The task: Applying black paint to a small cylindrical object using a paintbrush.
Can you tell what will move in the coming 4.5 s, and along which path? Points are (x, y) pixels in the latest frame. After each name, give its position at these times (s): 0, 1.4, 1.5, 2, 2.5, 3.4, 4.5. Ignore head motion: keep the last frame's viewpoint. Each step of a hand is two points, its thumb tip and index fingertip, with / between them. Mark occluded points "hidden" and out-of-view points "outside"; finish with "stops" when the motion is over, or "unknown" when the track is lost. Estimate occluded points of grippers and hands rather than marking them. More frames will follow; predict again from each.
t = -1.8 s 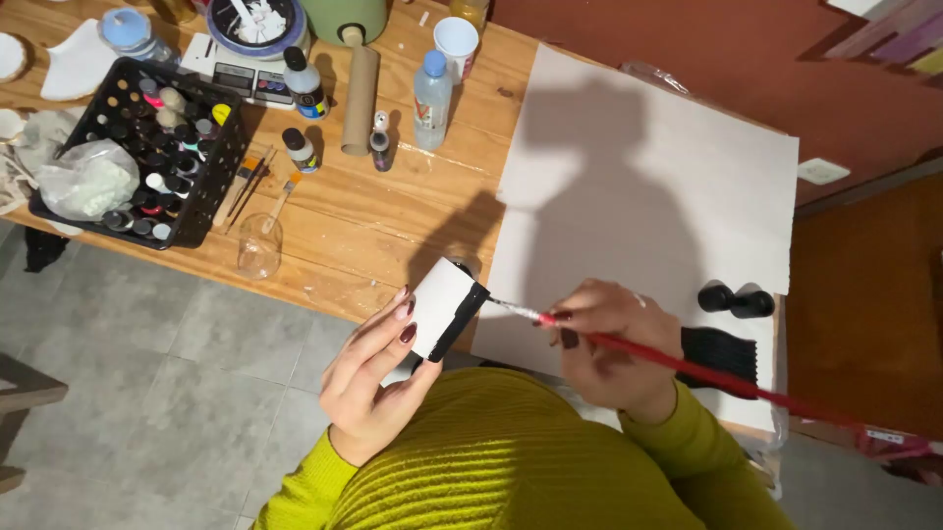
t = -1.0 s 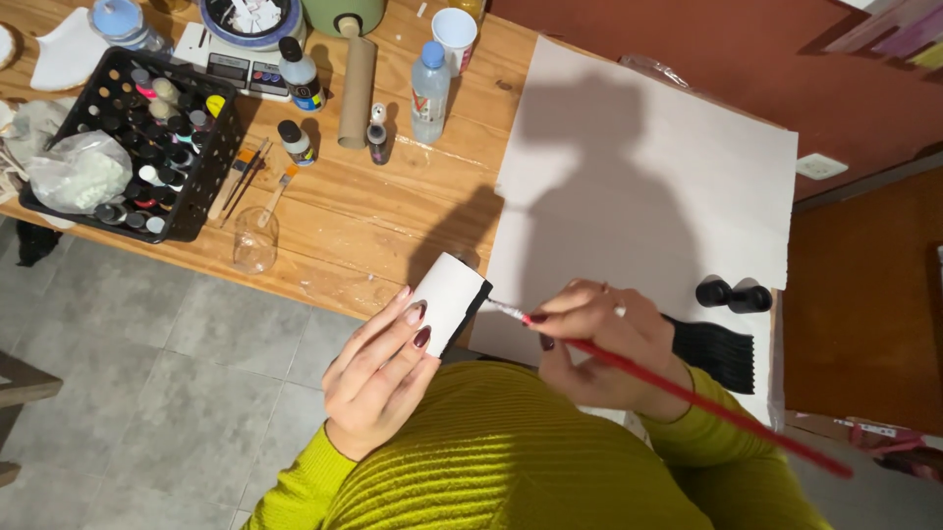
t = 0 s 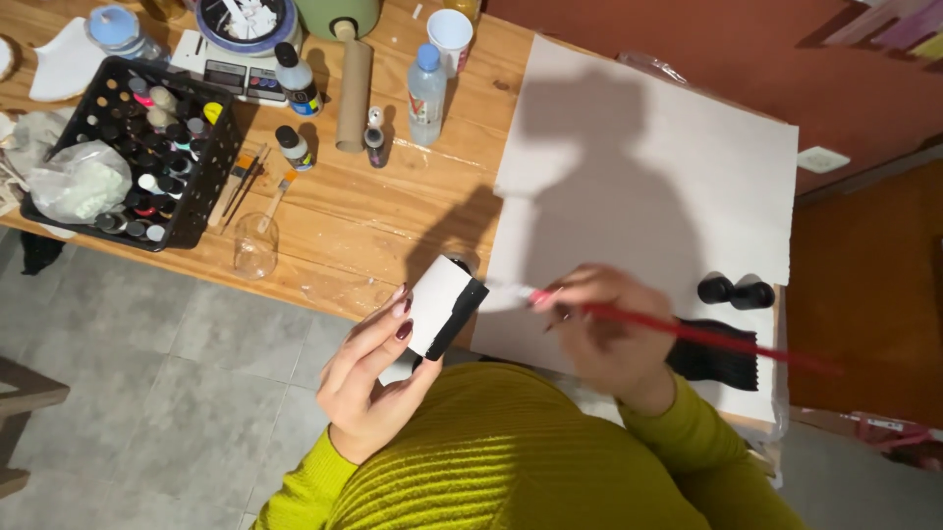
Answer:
long red paintbrush: (663, 327) (644, 372) (647, 369) (644, 370) (637, 355) (621, 364) (655, 234)
left hand: (436, 342)/(405, 326) (439, 347)/(393, 318) (441, 349)/(393, 319) (434, 351)/(390, 314) (433, 345)/(388, 307) (432, 335)/(399, 317) (423, 341)/(426, 345)
right hand: (566, 310)/(557, 297) (548, 327)/(550, 321) (556, 324)/(552, 319) (557, 323)/(552, 318) (547, 328)/(537, 329) (532, 356)/(525, 350) (569, 253)/(571, 257)

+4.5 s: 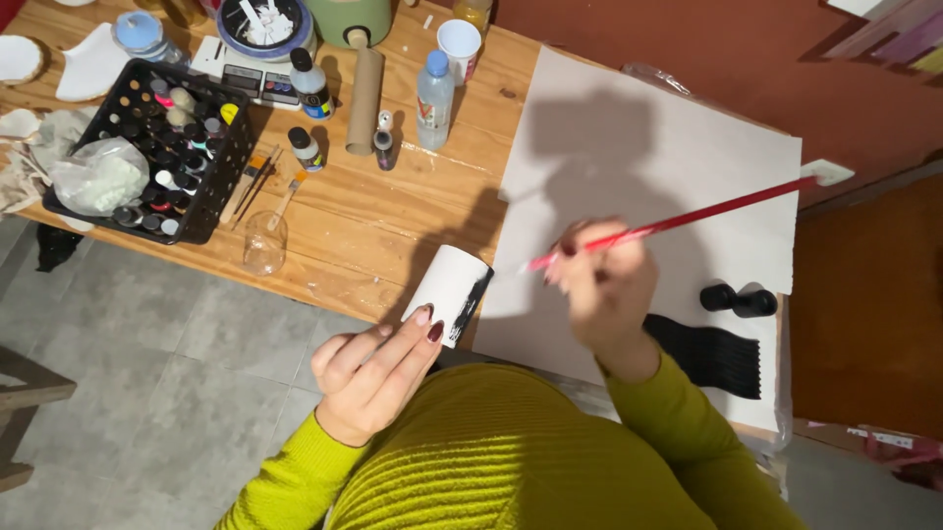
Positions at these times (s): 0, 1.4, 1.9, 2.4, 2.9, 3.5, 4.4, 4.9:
small black-and-white cylinder: (449, 294) (377, 303) (387, 297) (425, 294) (487, 295) (505, 298) (511, 304) (514, 310)
long red paintbrush: (656, 227) (477, 256) (470, 264) (588, 208) (649, 227) (694, 247) (704, 271) (746, 272)
left hand: (429, 332)/(431, 334) (373, 337)/(360, 338) (382, 330)/(372, 326) (400, 338)/(417, 325) (452, 356)/(474, 332) (471, 350)/(490, 333) (471, 354)/(499, 333) (475, 361)/(496, 342)
right hand: (572, 246)/(573, 250) (462, 270)/(469, 267) (452, 283)/(459, 278) (563, 218)/(558, 220) (590, 250)/(584, 259) (632, 256)/(626, 253) (639, 271)/(633, 274) (678, 261)/(669, 263)

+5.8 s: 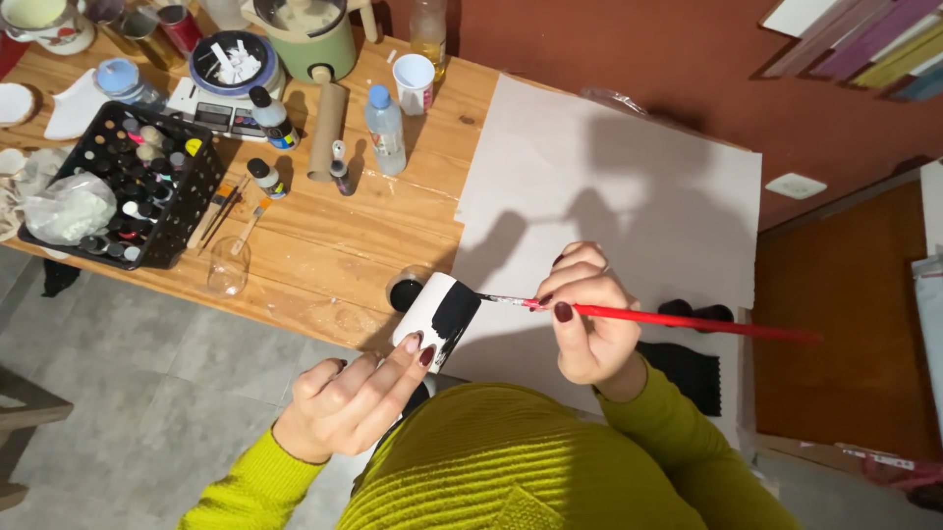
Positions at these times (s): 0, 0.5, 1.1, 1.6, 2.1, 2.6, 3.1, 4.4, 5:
long red paintbrush: (648, 318) (651, 316) (652, 286) (638, 234) (651, 285) (645, 341) (644, 340) (591, 394) (606, 416)
left hand: (394, 370)/(419, 352) (399, 367)/(423, 352) (404, 377)/(427, 361) (400, 372)/(426, 357) (418, 353)/(411, 346) (421, 352)/(409, 344) (423, 356)/(411, 343) (427, 341)/(425, 338) (429, 341)/(422, 339)
right hand: (558, 302)/(558, 302) (562, 300)/(561, 303) (580, 279)/(571, 280) (578, 243)/(572, 237) (582, 287)/(576, 284) (571, 323)/(570, 319) (564, 326)/(564, 323) (524, 342)/(524, 329) (529, 360)/(527, 352)

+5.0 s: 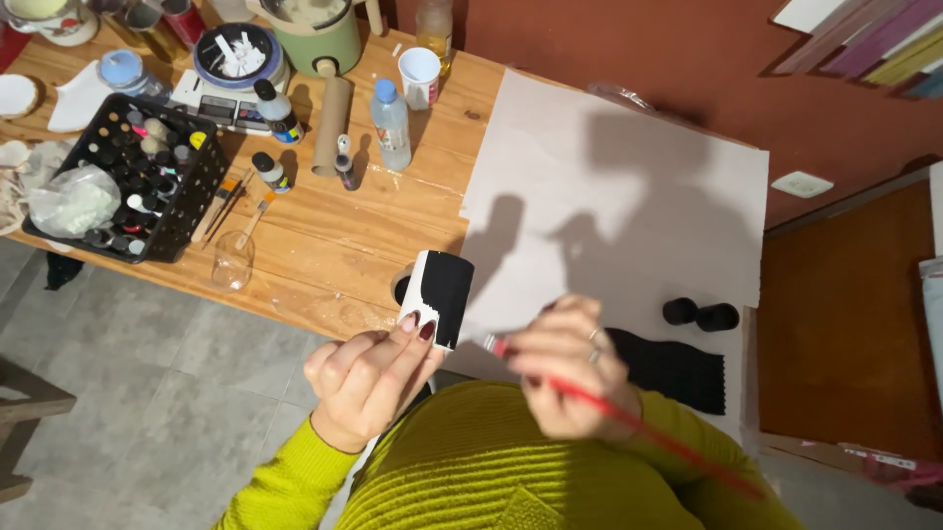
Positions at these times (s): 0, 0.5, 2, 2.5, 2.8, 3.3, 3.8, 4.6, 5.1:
small black-and-white cylinder: (438, 299) (437, 295) (450, 307) (456, 315) (458, 317) stops
long red paintbrush: (611, 411) (609, 428) (654, 284) (675, 273) (682, 257) (671, 277) (677, 237) (709, 280) (685, 379)
left hand: (433, 335)/(426, 332) (433, 335)/(422, 327) (434, 347)/(415, 334) (436, 359)/(437, 353) (429, 363)/(439, 358) (423, 379)/(443, 362) (428, 376)/(445, 368) (438, 359)/(415, 347) (437, 360)/(416, 345)
right hand: (534, 354)/(532, 346) (529, 378)/(531, 374) (610, 265)/(588, 269) (582, 291)/(573, 296) (595, 281)/(578, 289) (561, 302)/(552, 311) (583, 251)/(565, 246) (617, 270)/(599, 268) (589, 335)/(583, 330)

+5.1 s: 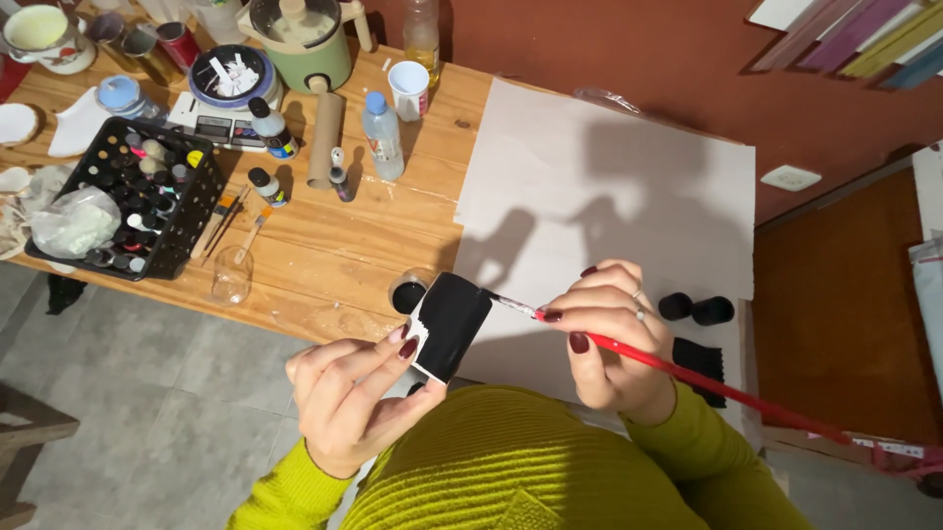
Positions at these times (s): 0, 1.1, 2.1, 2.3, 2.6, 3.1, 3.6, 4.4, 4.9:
small black-and-white cylinder: (448, 325) (439, 317) (437, 310) (439, 310) (444, 314) (434, 307) (428, 293) (310, 343) (340, 286)
long red paintbrush: (666, 368) (644, 394) (625, 330) (661, 275) (667, 257) (657, 227) (618, 276) (432, 284) (485, 250)
left hand: (428, 363)/(404, 348) (434, 353)/(393, 329) (429, 350)/(392, 324) (428, 352)/(401, 338) (427, 356)/(416, 344) (427, 342)/(383, 304) (401, 319)/(409, 308) (294, 369)/(312, 363) (323, 317)/(334, 318)
right hand: (572, 330)/(566, 325) (555, 359)/(545, 356) (579, 311)/(559, 318) (587, 271)/(566, 278) (588, 267)/(565, 277) (611, 229)/(590, 229) (574, 264)/(556, 256) (420, 290)/(419, 289) (462, 257)/(454, 254)

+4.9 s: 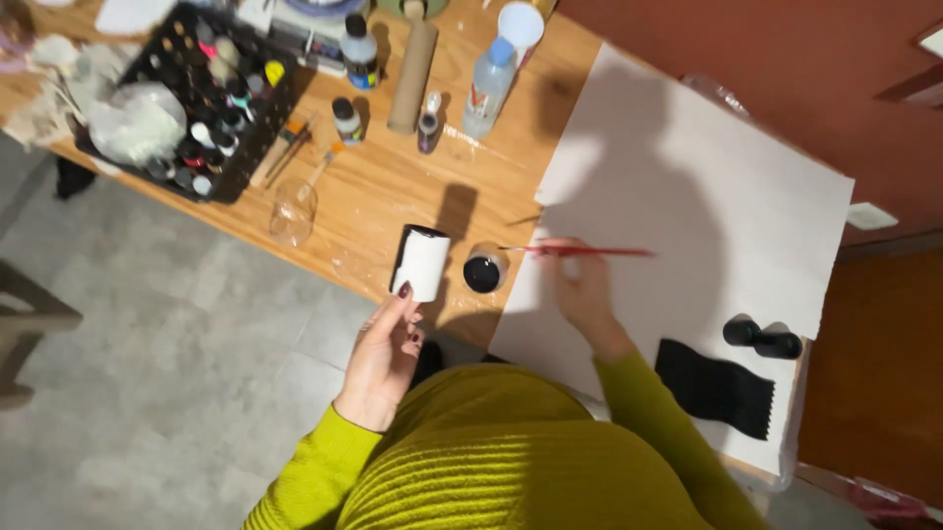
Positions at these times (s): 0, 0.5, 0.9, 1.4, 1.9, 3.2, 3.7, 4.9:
small black-and-white cylinder: (420, 264) (470, 221) (480, 224) (487, 232) (495, 254) (537, 259) (540, 262) (533, 265)
long red paintbrush: (578, 250) (623, 355) (631, 356) (662, 380) (696, 411) (704, 454) (713, 443) (717, 450)
left hand: (400, 295)/(408, 296) (445, 254)/(461, 251) (456, 259)/(474, 252) (461, 268)/(479, 260) (465, 286)/(489, 275) (510, 294)/(531, 286) (512, 299)/(529, 288) (503, 298)/(529, 284)
right hand: (551, 253)/(542, 248) (586, 300)/(590, 288) (589, 316)/(591, 298) (613, 338)/(616, 326) (631, 358)/(630, 345) (651, 399)/(649, 388) (664, 398)/(660, 384) (666, 402)/(664, 388)

